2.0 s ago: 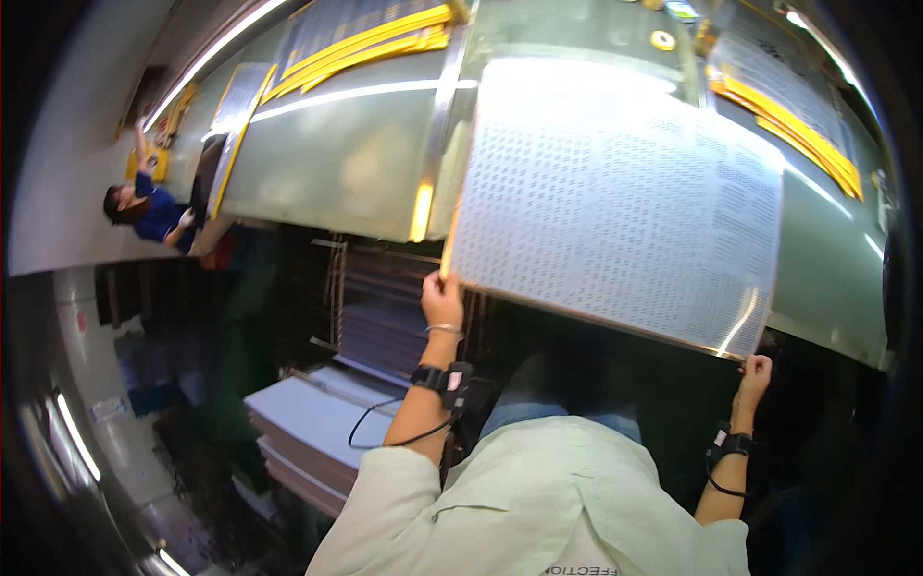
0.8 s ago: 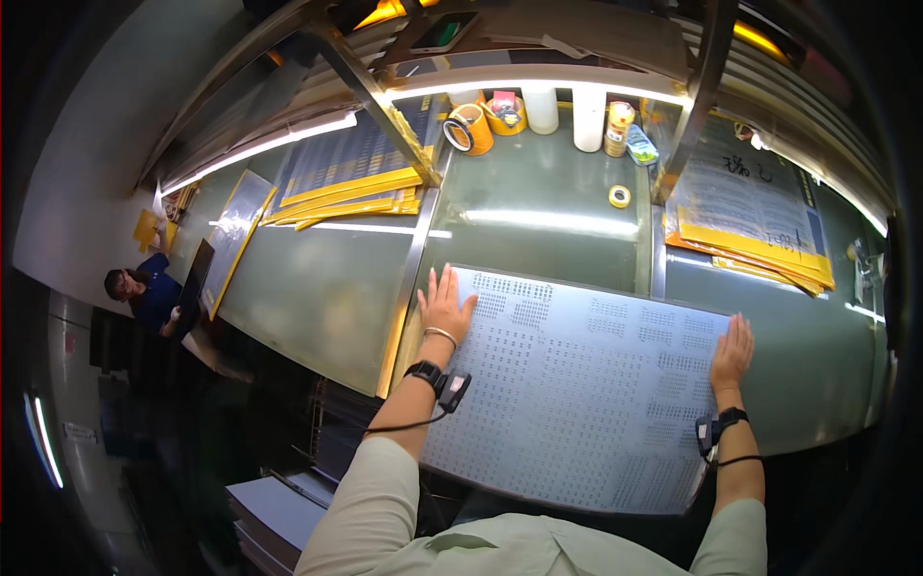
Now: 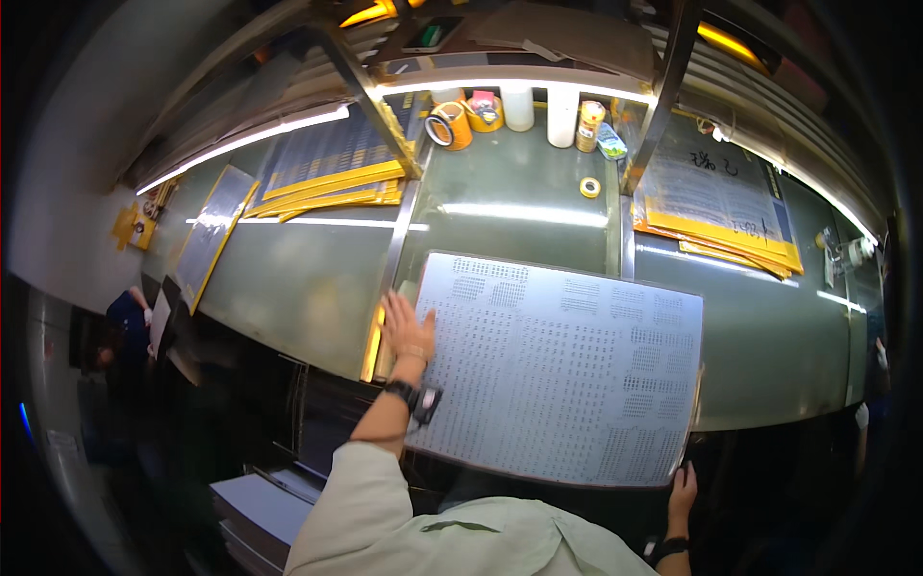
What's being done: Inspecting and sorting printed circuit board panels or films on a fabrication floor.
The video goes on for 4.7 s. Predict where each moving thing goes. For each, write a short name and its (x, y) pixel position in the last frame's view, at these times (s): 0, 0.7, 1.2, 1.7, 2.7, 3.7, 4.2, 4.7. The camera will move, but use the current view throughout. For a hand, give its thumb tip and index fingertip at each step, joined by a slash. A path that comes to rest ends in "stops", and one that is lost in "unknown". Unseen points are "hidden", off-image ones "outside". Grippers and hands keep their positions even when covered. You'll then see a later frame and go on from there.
large panel with dotted circuit film: (555, 372) (510, 178) (327, 7) (291, 16) hidden hidden hidden hidden
small copper-edged panel: hidden hidden (277, 85) (277, 85) (305, 321) (203, 371) stops
small copper-edged panel: hidden hidden hidden hidden (302, 453) (264, 468) (317, 381) (481, 349)
clear film with dense dark pattern: hidden hidden hidden hidden (252, 350) (203, 371) stops
left hand: (432, 315)/(399, 297) (274, 344)/(290, 349) (352, 324)/(336, 317) (360, 346)/(326, 330) (355, 449)/(353, 453) (303, 487)/(317, 497) (342, 437)/(356, 427) (423, 385)/(431, 394)
right hand: (685, 468)/(689, 460) (741, 385)/(751, 359) (373, 33)/(376, 29) (266, 133)/(260, 104) (387, 259)/(357, 276) (412, 430)/(416, 438) (486, 350)/(475, 344) (614, 351)/(615, 356)

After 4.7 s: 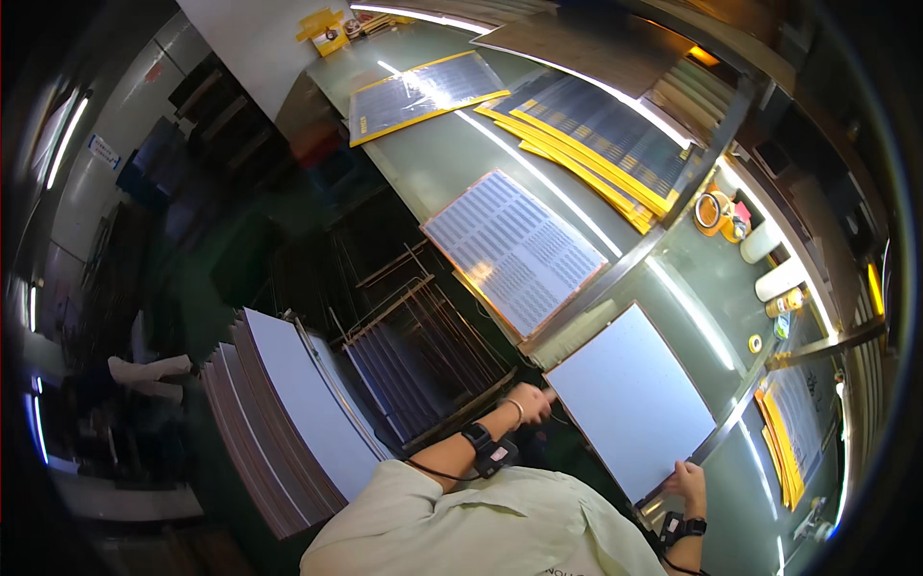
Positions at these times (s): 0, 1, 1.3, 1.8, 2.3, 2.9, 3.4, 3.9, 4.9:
small copper-edged panel: (513, 253) (501, 262) (515, 220) (503, 256) (491, 256) (492, 256) (491, 255) (498, 270) (511, 261)
clear film with fine line pattern: hidden hidden (516, 220) (508, 256) (497, 258) (498, 259) (498, 259) (496, 234) (597, 390)
left hand: (545, 384)/(541, 394) (446, 309)/(480, 316) (440, 289)/(472, 289) (484, 299)/(508, 290) (466, 298)/(494, 287) (463, 303)/(499, 292) (460, 302)/(494, 290) (476, 301)/(483, 311) (550, 317)/(548, 323)
right hand: (680, 464)/(676, 467) (504, 350)/(499, 331) (603, 248)/(595, 245) (510, 351)/(514, 327) (499, 352)/(502, 318) (499, 354)/(508, 325) (506, 351)/(510, 334) (532, 269)/(528, 270) (607, 482)/(608, 480)

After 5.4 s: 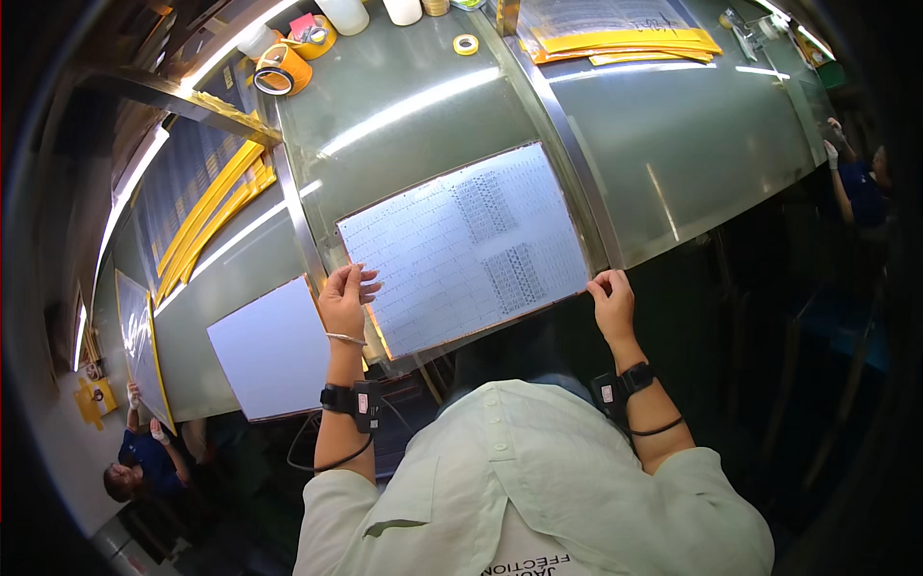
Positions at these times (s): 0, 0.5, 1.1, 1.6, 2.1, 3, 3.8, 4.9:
small copper-edged panel: (268, 350) (268, 350) (268, 350) (268, 350) (268, 350) (268, 350) (268, 350) (247, 315)
small copper-edged panel: (464, 251) (464, 251) (464, 251) (464, 251) (464, 251) (464, 251) (447, 269) (346, 419)
left hand: (355, 268)/(363, 268) (355, 259)/(357, 256) (358, 247)/(355, 214) (371, 241)/(351, 219) (384, 238)/(349, 220) (380, 267)/(343, 257) (386, 344)/(402, 347) (313, 384)/(327, 365)
right hand: (594, 283)/(600, 284) (589, 282)/(597, 285) (597, 281)/(603, 283) (557, 205)/(551, 173) (539, 176)/(539, 142) (580, 276)/(570, 239) (591, 261)/(570, 242) (262, 305)/(272, 306)

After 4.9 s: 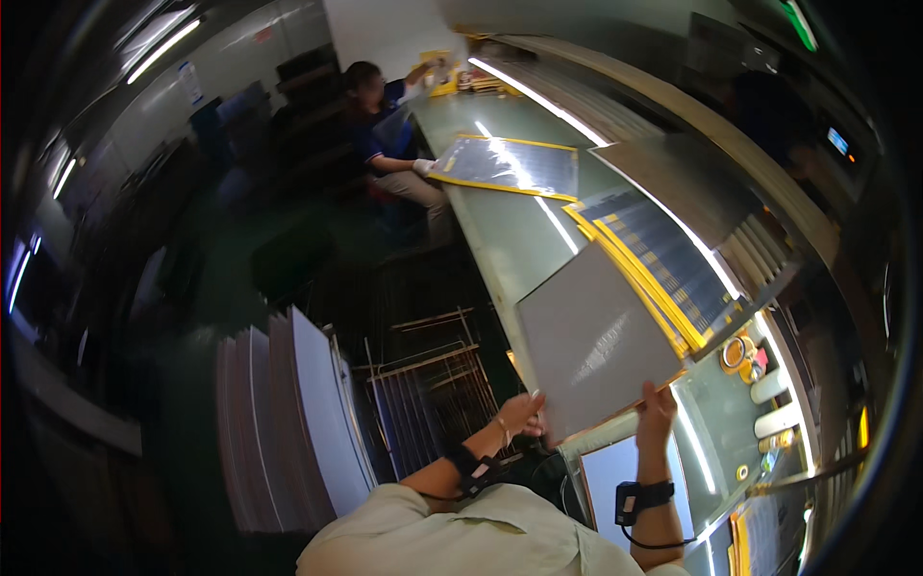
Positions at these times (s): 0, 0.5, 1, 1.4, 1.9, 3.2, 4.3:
small copper-edged panel: (597, 340) (548, 355) (546, 357) (552, 359) (545, 373) (515, 371) (416, 406)
clear film with dense dark pattern: hidden (541, 354) (539, 355) (548, 355) (549, 357) (530, 373) (681, 396)
left hand: (538, 392)/(541, 399) (512, 380)/(544, 378) (500, 380)/(537, 375) (504, 389)/(549, 387) (519, 380)/(530, 381) (465, 424)/(467, 424) (418, 421)/(416, 428)
right hand: (644, 386)/(641, 392) (536, 449)/(545, 432) (536, 428)/(539, 422) (534, 427)/(544, 412) (552, 412)/(555, 413) (611, 330)/(630, 312) (782, 370)/(779, 354)

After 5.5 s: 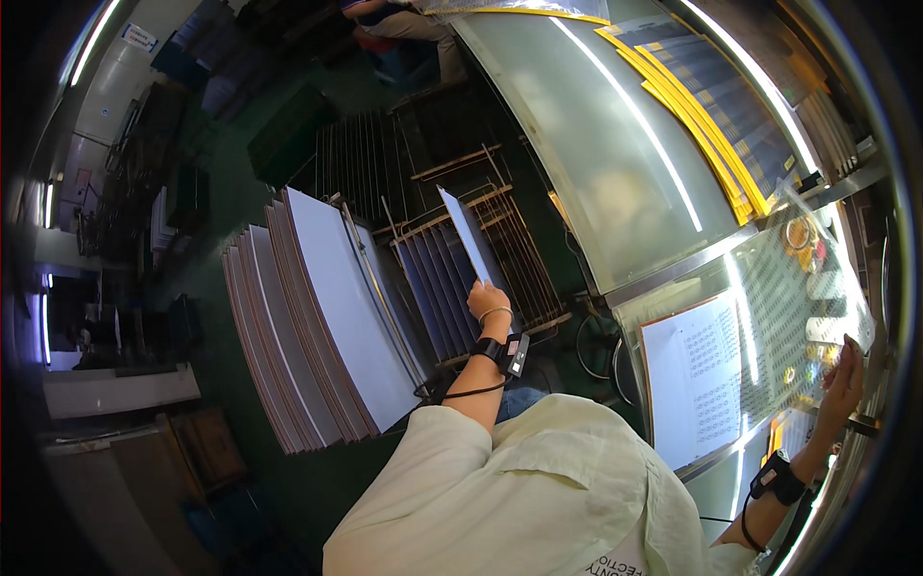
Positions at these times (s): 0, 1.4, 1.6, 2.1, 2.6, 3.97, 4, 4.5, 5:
small copper-edged panel: (692, 379) (692, 379) (692, 379) (692, 379) (692, 379) (692, 379) (692, 379) (683, 390) (664, 396)
clear film with dense dark pattern: (772, 317) (675, 385) (686, 392) (688, 395) (687, 395) (689, 391) (690, 391) (685, 391) (666, 397)
left hand: (487, 281)/(484, 284) (647, 306)/(643, 308) (670, 296)/(666, 298) (687, 297)/(683, 298) (693, 297)/(686, 298) (704, 305)/(718, 285) (705, 306)/(718, 286) (700, 312)/(716, 286) (678, 310)/(693, 280)
right hand: (849, 353)/(850, 335) (622, 470)/(619, 471) (631, 479)/(625, 476) (633, 477)/(629, 481) (633, 477)/(630, 483) (688, 453)/(710, 451) (696, 449)/(717, 447) (705, 444)/(720, 438) (618, 494)/(629, 493)

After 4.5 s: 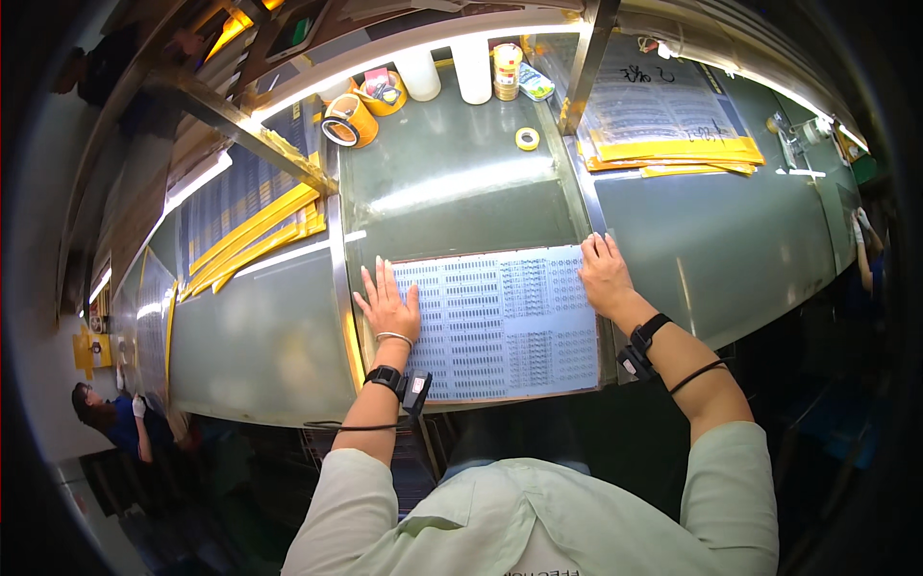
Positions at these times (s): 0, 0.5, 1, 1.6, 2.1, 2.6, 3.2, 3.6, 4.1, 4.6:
small copper-edged panel: (495, 324) (498, 348) (494, 338) (343, 208) (139, 63) (136, 65) hidden hidden hidden hidden
clear film with dense dark pattern: (495, 324) (498, 348) (493, 340) (348, 203) (146, 58) (136, 65) hidden hidden hidden hidden
large panel with faint circuit film: hidden hidden (137, 203) (137, 203) (137, 203) (138, 198) (266, 371) (262, 379) stops
left hand: (413, 288)/(386, 265) (403, 321)/(369, 305) (408, 390)/(420, 401) (315, 402)/(335, 387) (359, 417)/(342, 413) (345, 450)/(344, 446) (308, 428)/(311, 414) (308, 462)/(310, 461) outside outside
right hand: (587, 274)/(586, 249) (609, 403)/(616, 387) (593, 392)/(584, 384) (593, 299)/(586, 274) (134, 96)/(140, 104) (182, 203)/(174, 199) (370, 300)/(340, 308) (362, 352)/(342, 345) (390, 384)/(371, 376) (412, 468)/(397, 464)

